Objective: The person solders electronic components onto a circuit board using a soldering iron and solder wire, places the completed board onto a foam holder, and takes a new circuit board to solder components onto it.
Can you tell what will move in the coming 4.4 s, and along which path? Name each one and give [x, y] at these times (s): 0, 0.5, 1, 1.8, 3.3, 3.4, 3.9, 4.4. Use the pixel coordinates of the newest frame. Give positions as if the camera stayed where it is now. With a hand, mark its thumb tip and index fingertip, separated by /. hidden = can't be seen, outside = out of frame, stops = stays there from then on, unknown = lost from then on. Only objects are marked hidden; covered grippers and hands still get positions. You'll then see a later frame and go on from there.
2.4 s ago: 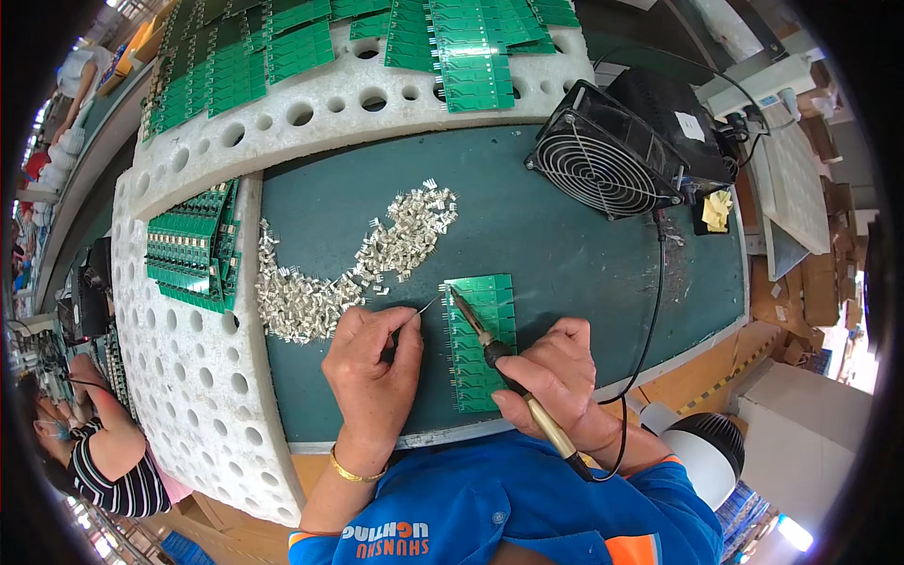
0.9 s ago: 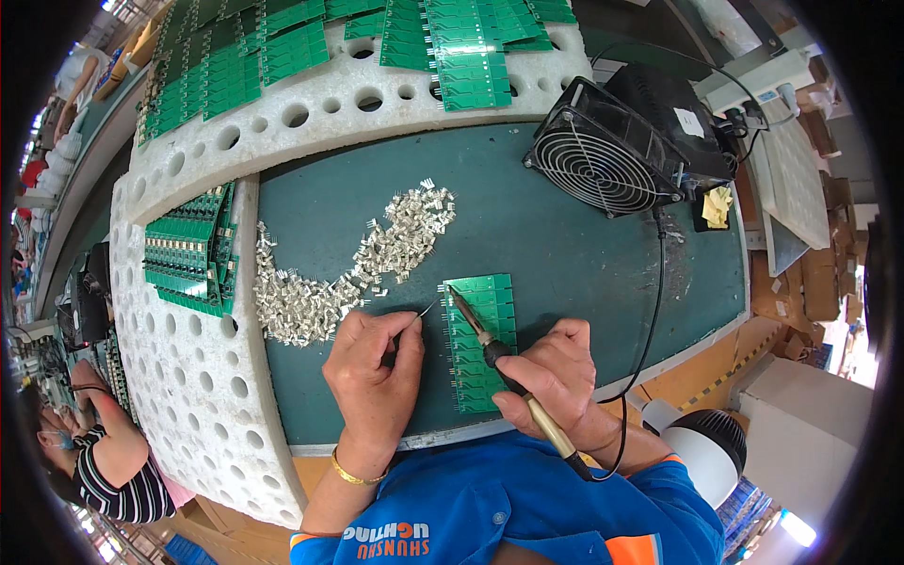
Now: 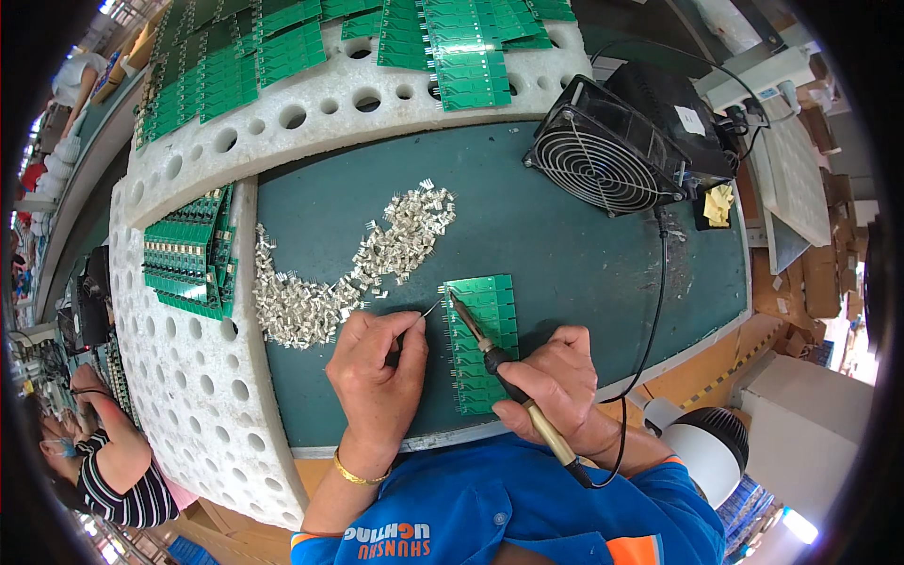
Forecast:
soldering iron with gold and black handle: [514, 386] [530, 393] [534, 394] [534, 399] [530, 402] [526, 405] stops
thin silver solder wire: [424, 315] [422, 323] [422, 325] [427, 334] [435, 333] [435, 334] [437, 336] hidden
left hand: [418, 325]/[417, 317] [417, 331]/[413, 330] [416, 333]/[411, 333] [420, 343]/[415, 344] [429, 342]/[426, 341] unknown
right hand: [484, 404]/[503, 367] [500, 406]/[519, 374] [507, 393]/[520, 376] [510, 393]/[519, 378] [505, 402]/[517, 384] [503, 405]/[515, 386] [495, 415]/[510, 391] [496, 419]/[510, 392]

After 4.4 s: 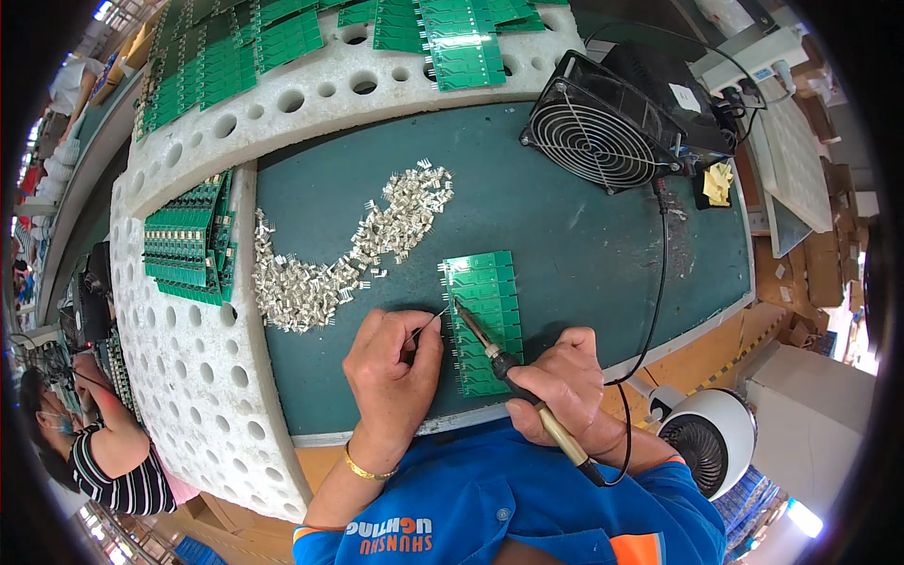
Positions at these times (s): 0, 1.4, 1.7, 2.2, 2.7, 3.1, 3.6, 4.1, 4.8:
soldering iron with gold and black handle: [524, 390] [533, 393] [531, 393] [531, 395] [529, 399] [528, 401] [525, 404] [537, 403] [535, 405]
right hand: [498, 400]/[512, 371] [511, 392]/[520, 377] [509, 391]/[518, 375] [509, 393]/[517, 379] [508, 401]/[516, 383] [505, 403]/[515, 385] [506, 405]/[513, 389] [516, 405]/[525, 390] [514, 403]/[523, 390]

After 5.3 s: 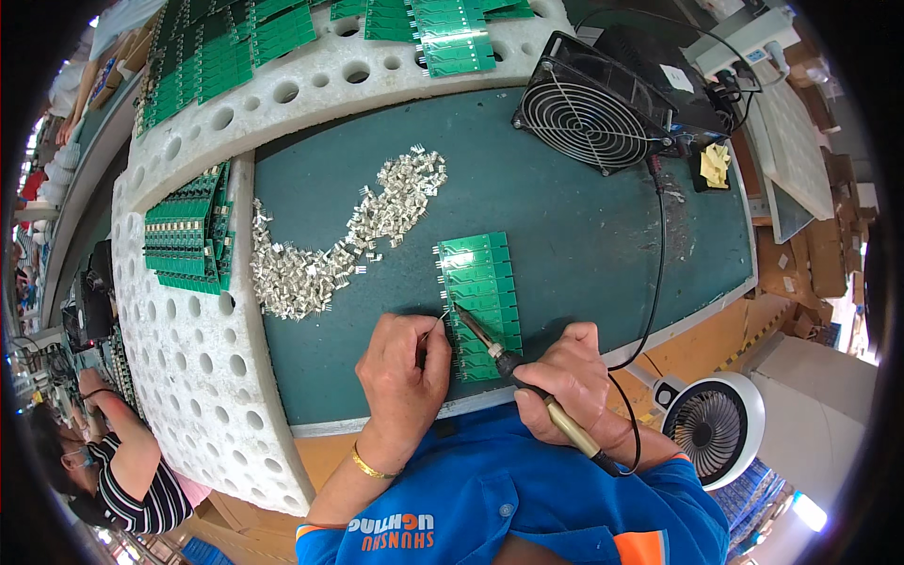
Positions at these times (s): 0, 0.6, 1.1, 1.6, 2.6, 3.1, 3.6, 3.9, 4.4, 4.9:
thin silver solder wire: [439, 319] [443, 321] [445, 321] [439, 325] [427, 333] [437, 332] [440, 333] stops

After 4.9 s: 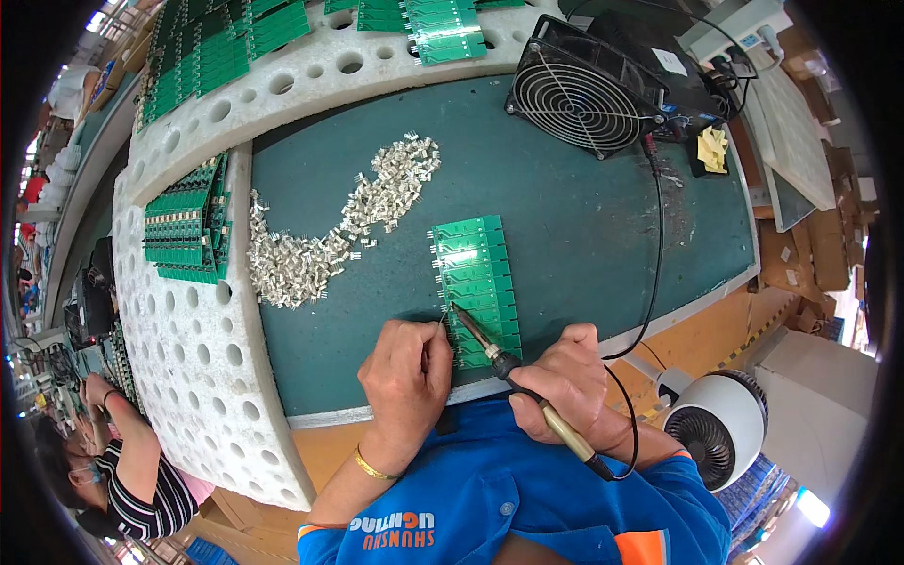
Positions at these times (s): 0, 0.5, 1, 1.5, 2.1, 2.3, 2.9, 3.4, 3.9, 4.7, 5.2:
thin silver solder wire: [441, 321] [443, 325] [443, 325] [443, 324] [417, 334] [419, 338] [439, 337] [441, 335] stops
left hand: [435, 330]/[434, 331] [437, 335]/[436, 336] [438, 335]/[436, 336] [439, 332]/[436, 335] [413, 341]/[407, 349] [415, 344]/[408, 351] [437, 342]/[431, 348] stops
right hand: [505, 392]/[516, 375] [504, 403]/[516, 380] [503, 404]/[514, 384] [502, 404]/[513, 383] [515, 406]/[527, 383] [514, 406]/[530, 383] [515, 396]/[526, 384] [516, 396]/[525, 384] [510, 401]/[522, 385] [510, 405]/[520, 385] [507, 415]/[517, 391]

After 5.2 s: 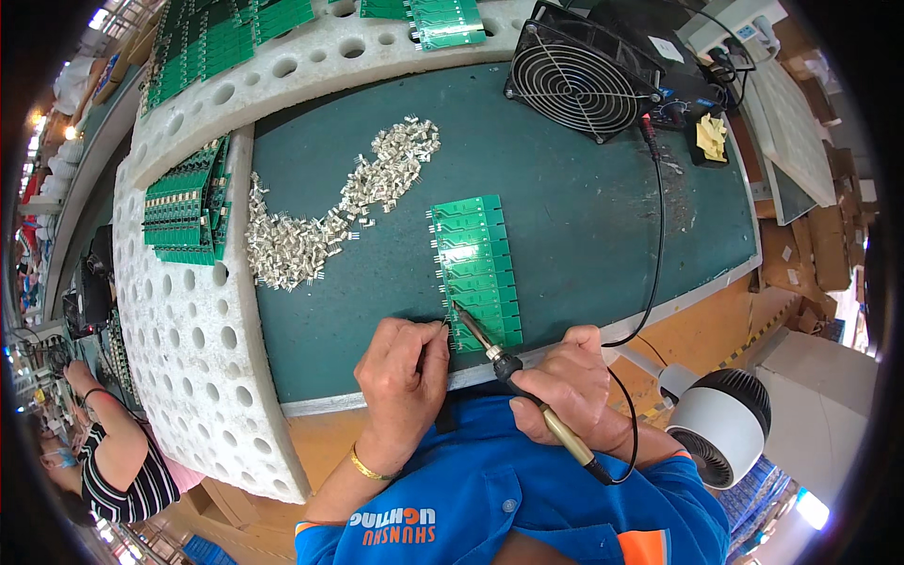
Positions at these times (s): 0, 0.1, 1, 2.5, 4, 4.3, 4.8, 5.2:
thin silver solder wire: [445, 322] [445, 323] [446, 323] [437, 340] [443, 337] stops
left hand: [439, 330]/[437, 330] [438, 331]/[437, 331] [440, 331]/[438, 331] [432, 348]/[430, 348] [432, 346]/[434, 342] stops
right hand: [507, 401]/[518, 376] [504, 402]/[516, 376] [503, 404]/[515, 382] [523, 390]/[532, 381] [518, 391]/[526, 379] [511, 402]/[525, 382] [502, 418]/[519, 391] [500, 421]/[517, 392]

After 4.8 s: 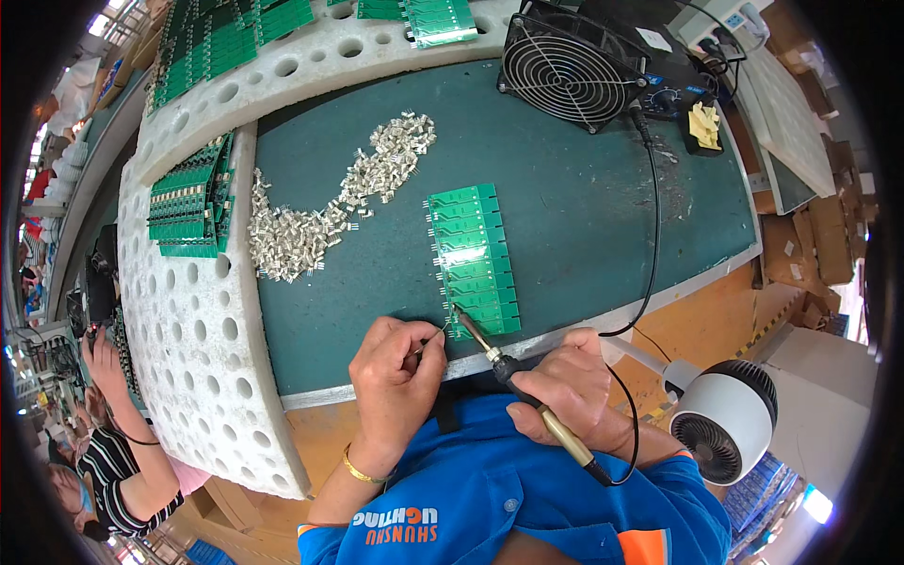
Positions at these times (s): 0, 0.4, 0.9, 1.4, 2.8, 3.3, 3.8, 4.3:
right hand: [502, 408]/[518, 379] [500, 410]/[516, 380] [500, 410]/[514, 381] [501, 408]/[515, 382] [516, 396]/[527, 382] [516, 394]/[526, 380] [515, 399]/[524, 382] [512, 405]/[525, 386]

